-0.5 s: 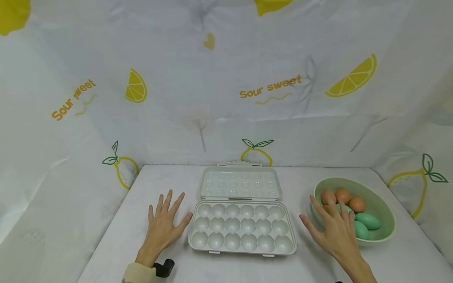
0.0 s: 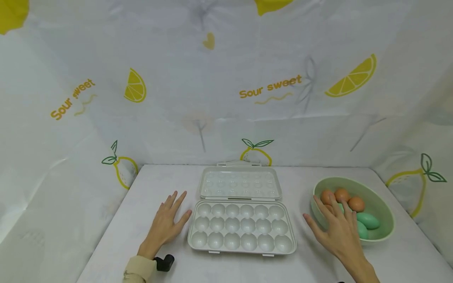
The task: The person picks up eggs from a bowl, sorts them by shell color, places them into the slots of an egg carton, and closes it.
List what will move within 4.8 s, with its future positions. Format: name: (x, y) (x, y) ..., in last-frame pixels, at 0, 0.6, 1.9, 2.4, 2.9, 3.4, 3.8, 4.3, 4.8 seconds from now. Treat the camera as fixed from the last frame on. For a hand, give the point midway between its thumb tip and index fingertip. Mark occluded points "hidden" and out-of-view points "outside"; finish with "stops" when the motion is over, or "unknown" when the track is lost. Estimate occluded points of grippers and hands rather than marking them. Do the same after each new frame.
brown egg: hidden (327, 210) (326, 213) (323, 210) (325, 203) (317, 191) (281, 192) (238, 196) (215, 205)
left hand: (193, 203) (202, 210) (202, 212) unknown
right hand: (316, 207) (337, 200) (330, 214) (326, 213) (331, 202) (324, 192) (286, 192) (240, 197) (217, 204)

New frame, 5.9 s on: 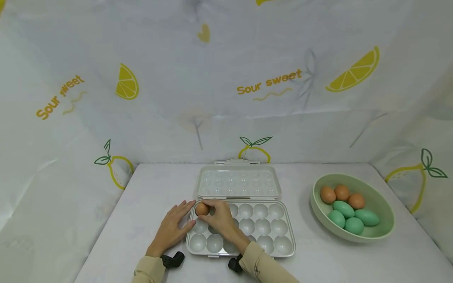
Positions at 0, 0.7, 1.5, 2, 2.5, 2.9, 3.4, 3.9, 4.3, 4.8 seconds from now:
right hand: (204, 210) (209, 208) (287, 185) (324, 178) (333, 184) (335, 191) (330, 194) (329, 195) (328, 192) (334, 187)

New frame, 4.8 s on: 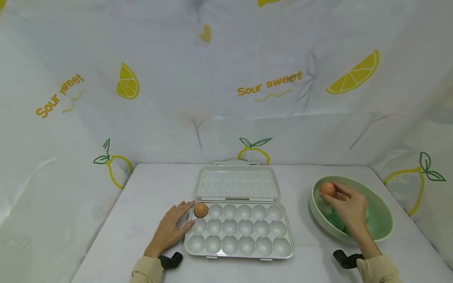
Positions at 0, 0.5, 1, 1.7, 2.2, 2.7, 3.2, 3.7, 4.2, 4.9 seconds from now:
brown egg: (328, 190) (311, 185) (278, 188) (235, 201) (219, 207) (215, 211) stops
right hand: (333, 189) (318, 184) (283, 188) (238, 202) (222, 208) (219, 212) (219, 211) (220, 208) (230, 205) (263, 187)

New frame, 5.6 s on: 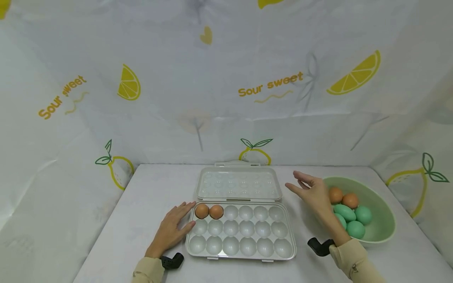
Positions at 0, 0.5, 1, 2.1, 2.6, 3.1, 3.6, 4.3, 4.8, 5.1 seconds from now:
brown egg: (335, 195) (334, 195) (333, 195) (326, 195) (323, 195) (324, 191) (315, 185) (270, 192) (250, 203) (241, 206)
right hand: (296, 179) (325, 183) (339, 192) (332, 196) (329, 196) (332, 191) (322, 185) (275, 192) (254, 204) (244, 208)

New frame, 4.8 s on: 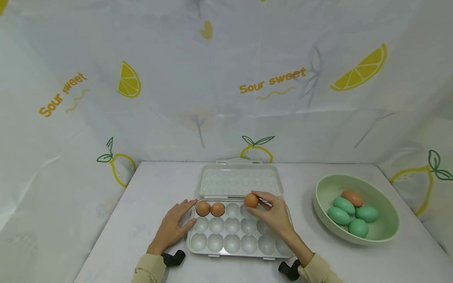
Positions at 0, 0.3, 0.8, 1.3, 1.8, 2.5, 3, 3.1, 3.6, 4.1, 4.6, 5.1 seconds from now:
brown egg: (251, 201) (242, 205) (232, 208) stops
right hand: (255, 202) (245, 206) (234, 209) (234, 211) (234, 211) (235, 209) (250, 207) (257, 205) (285, 195) (308, 191) (343, 191) (357, 193)

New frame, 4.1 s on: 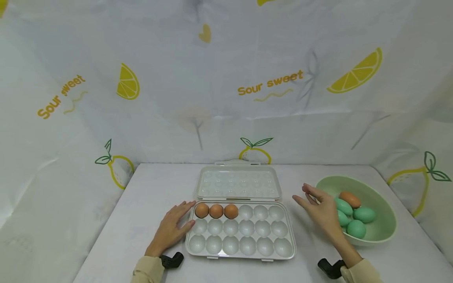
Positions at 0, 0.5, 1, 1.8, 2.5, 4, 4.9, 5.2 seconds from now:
brown egg: (350, 199) (350, 199) (347, 198) (350, 199) (347, 199) (337, 191) (314, 185) (304, 186)
right hand: (306, 192) (341, 192) (355, 194) (359, 197) (355, 197) (344, 189) (320, 186) (310, 187)

